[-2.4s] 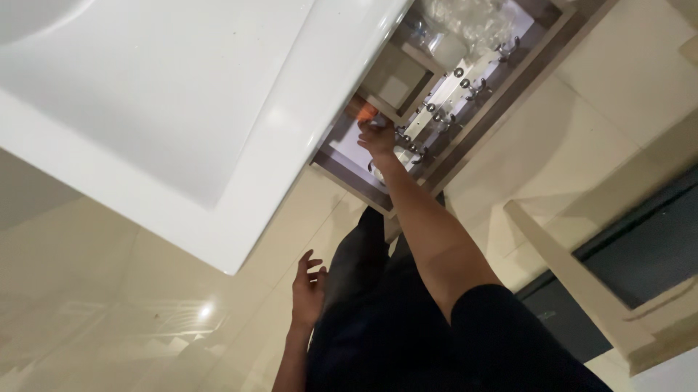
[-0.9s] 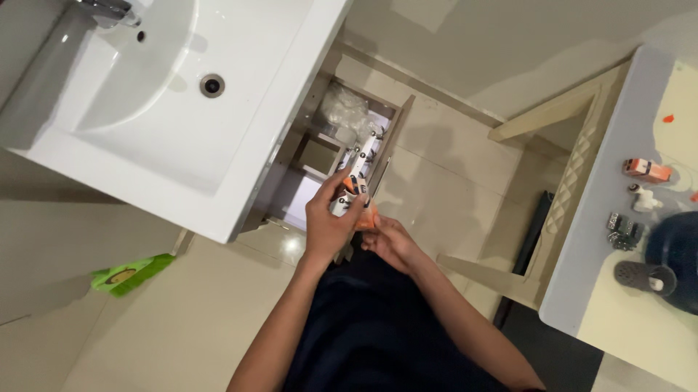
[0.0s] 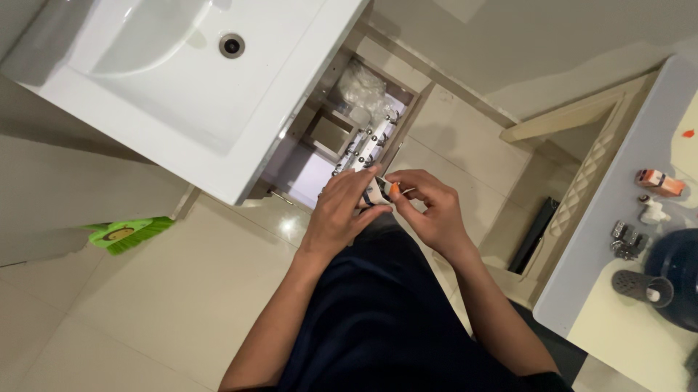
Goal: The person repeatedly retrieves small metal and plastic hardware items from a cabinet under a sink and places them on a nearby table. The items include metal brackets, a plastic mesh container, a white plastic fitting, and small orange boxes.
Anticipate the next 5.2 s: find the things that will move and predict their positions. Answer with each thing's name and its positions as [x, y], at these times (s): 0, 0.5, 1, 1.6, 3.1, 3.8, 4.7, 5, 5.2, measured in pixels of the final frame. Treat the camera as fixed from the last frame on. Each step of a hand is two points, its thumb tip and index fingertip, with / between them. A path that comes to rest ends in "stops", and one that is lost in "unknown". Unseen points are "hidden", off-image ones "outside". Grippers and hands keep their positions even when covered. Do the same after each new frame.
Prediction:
small orange and white box: [378, 192] [389, 202] [382, 209] [375, 215] [504, 179] [617, 181] [662, 167] stops
left hand: [389, 211]/[376, 165] [380, 218]/[383, 182] [374, 225]/[382, 183] [376, 232]/[375, 189] [520, 200]/[513, 156] [617, 193]/[622, 171] [656, 158]/[675, 158] [654, 159]/[679, 162] [654, 161]/[679, 164]
right hand: [393, 194]/[390, 179] [403, 206]/[399, 188] [396, 208]/[391, 192] [383, 216]/[381, 204] [497, 206]/[514, 197] [603, 203]/[616, 197] [657, 169]/[675, 185] [658, 171]/[674, 193] [655, 174]/[672, 193]

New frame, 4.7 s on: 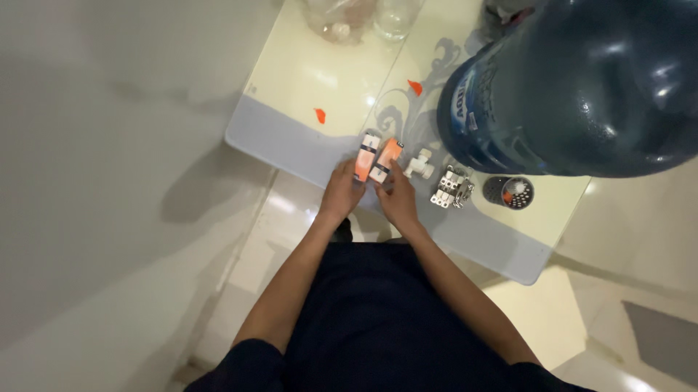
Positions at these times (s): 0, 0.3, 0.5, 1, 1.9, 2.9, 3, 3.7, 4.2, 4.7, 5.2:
clear plastic bag with white contents: outside outside outside outside outside outside outside outside [302, 385] [306, 378] outside
left hand: [362, 184]/[359, 160] [362, 183]/[364, 155] [364, 180]/[365, 150] [357, 187]/[344, 155] [401, 300]/[399, 279] outside outside outside outside outside outside
right hand: [376, 186]/[391, 158] [377, 182]/[400, 158] [380, 180]/[400, 156] [391, 196]/[399, 179] [449, 274]/[461, 279] [432, 386]/[416, 386] outside outside [318, 380]/[296, 358] [308, 372]/[309, 364] [312, 378]/[308, 374]

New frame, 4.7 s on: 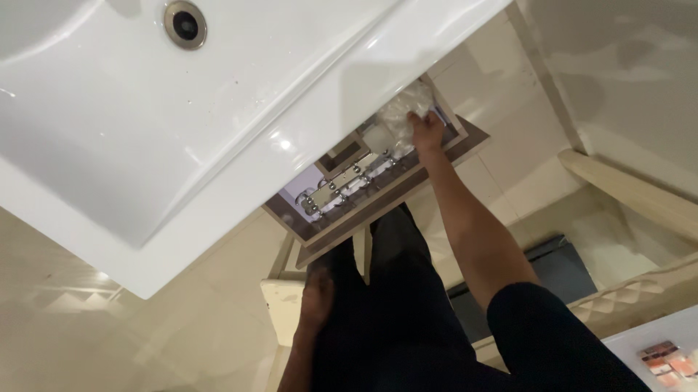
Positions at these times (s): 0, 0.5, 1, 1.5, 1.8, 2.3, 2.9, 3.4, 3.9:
clear plastic bag with white contents: [406, 111] [409, 110] [418, 173] [336, 286] [338, 311] [378, 347] [549, 355] outside outside
left hand: [329, 281]/[324, 269] [310, 278]/[310, 265] [300, 276]/[299, 260] [313, 291]/[285, 245] [317, 319]/[300, 278] [382, 351]/[372, 296] [546, 357]/[540, 325] [647, 385]/[649, 355] outside
right hand: [409, 114]/[416, 120] [422, 134]/[433, 134] [433, 196]/[440, 185] [357, 318]/[362, 284] [371, 339]/[385, 300] [394, 348]/[436, 306] [582, 362]/[594, 349] outside outside

